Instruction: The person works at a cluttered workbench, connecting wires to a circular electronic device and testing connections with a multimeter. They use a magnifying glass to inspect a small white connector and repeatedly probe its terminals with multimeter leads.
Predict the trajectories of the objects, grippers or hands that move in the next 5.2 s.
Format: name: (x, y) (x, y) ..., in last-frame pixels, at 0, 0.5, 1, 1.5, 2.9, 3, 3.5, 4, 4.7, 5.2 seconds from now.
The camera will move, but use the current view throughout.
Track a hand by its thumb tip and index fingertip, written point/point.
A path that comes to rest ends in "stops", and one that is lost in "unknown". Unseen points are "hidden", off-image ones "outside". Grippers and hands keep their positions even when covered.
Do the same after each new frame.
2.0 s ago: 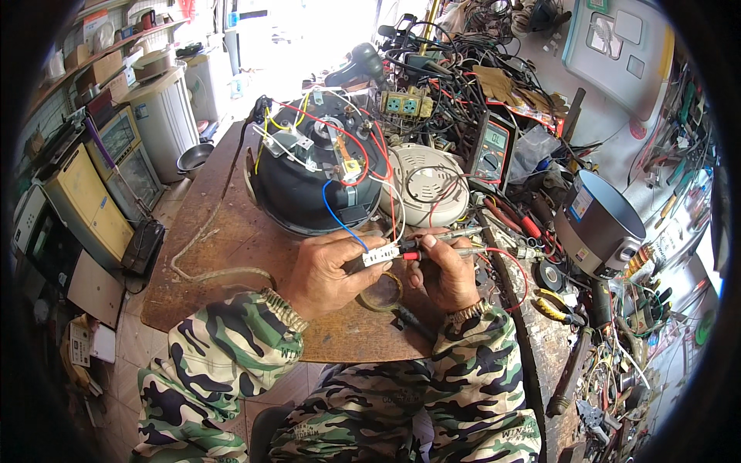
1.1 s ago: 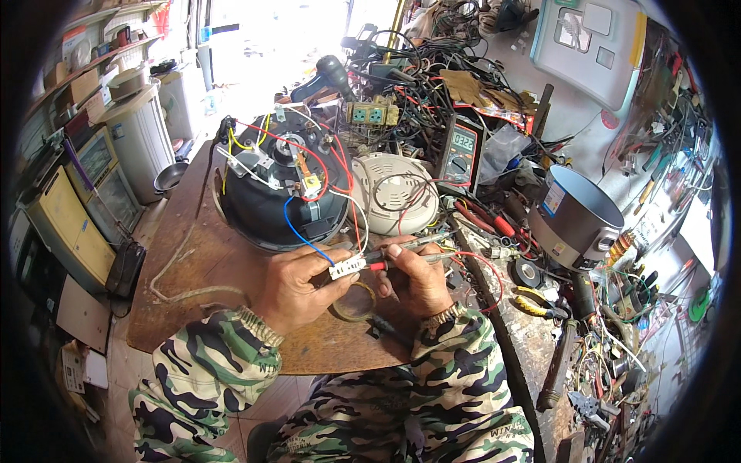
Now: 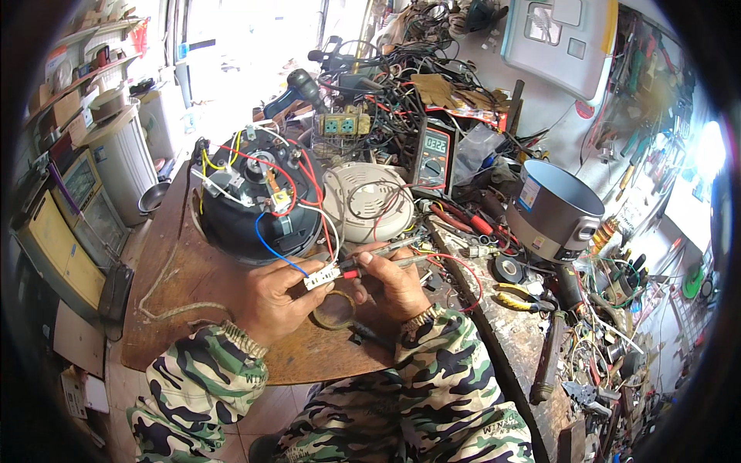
small white circuit board with wires: (322, 277) (316, 277) (308, 276) (301, 279) (316, 279) (318, 276) (319, 277) (321, 276) (320, 276) (314, 279)
left hand: (325, 284)/(321, 264) (319, 286)/(314, 266) (315, 286)/(311, 265) (309, 287)/(302, 268) (321, 288)/(315, 266) (321, 287)/(315, 265) (325, 287)/(318, 263) (324, 287)/(318, 261) (325, 286)/(318, 264) (321, 287)/(314, 266)
right hand: (368, 255)/(353, 256) (361, 253)/(350, 256) (352, 255)/(340, 257) (348, 257)/(335, 262) (360, 256)/(348, 258) (361, 256)/(349, 258) (364, 255)/(350, 257) (364, 255)/(350, 258) (361, 257)/(347, 258) (356, 259)/(345, 261)

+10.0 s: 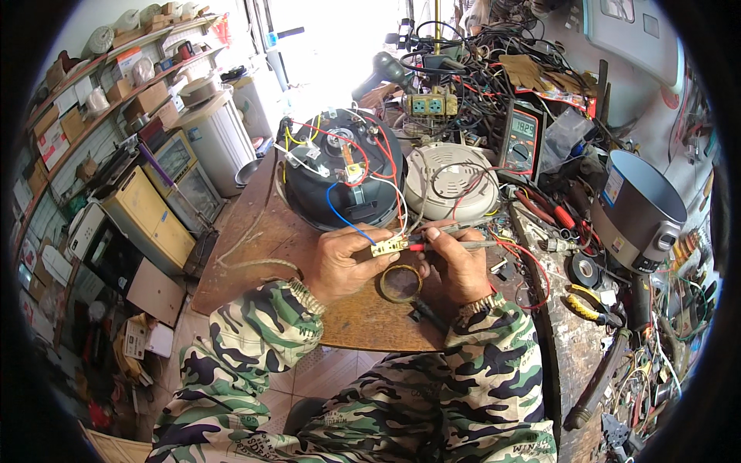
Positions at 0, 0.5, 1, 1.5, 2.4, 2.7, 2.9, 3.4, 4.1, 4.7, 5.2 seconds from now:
small white circuit board with wires: (389, 245) (390, 244) (393, 246) (396, 247) (399, 247) stops
red and black multimeter probes: (441, 238) (454, 233) (458, 237) (458, 239) (467, 242) (471, 236) (473, 248) (490, 245) (433, 261) (433, 261) hidden
left hand: (393, 257)/(391, 234) (396, 256)/(392, 234) (399, 258)/(394, 234) (401, 259)/(398, 235) stops
right hand: (434, 229)/(423, 233) (446, 220)/(441, 228) (445, 226)/(442, 238) (447, 229)/(445, 236) (455, 230)/(455, 236) (453, 232)/(453, 239) (455, 246)/(457, 248) (489, 233)/(476, 257) (421, 215)/(419, 222) (435, 207)/(426, 212) (435, 229)/(428, 230)

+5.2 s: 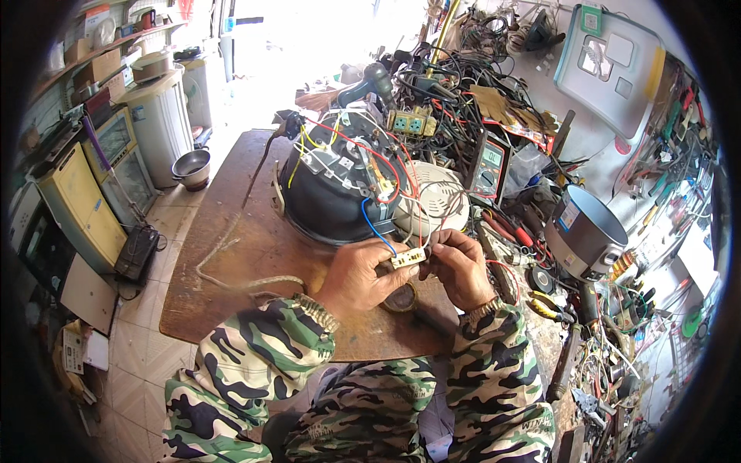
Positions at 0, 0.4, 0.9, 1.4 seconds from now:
left hand: (415, 271)/(409, 249) (416, 271)/(410, 251) (415, 270)/(410, 264) (391, 239)/(408, 270)
right hand: (438, 245)/(430, 246) (429, 259)/(428, 242) (428, 258)/(424, 248) (418, 246)/(412, 245)

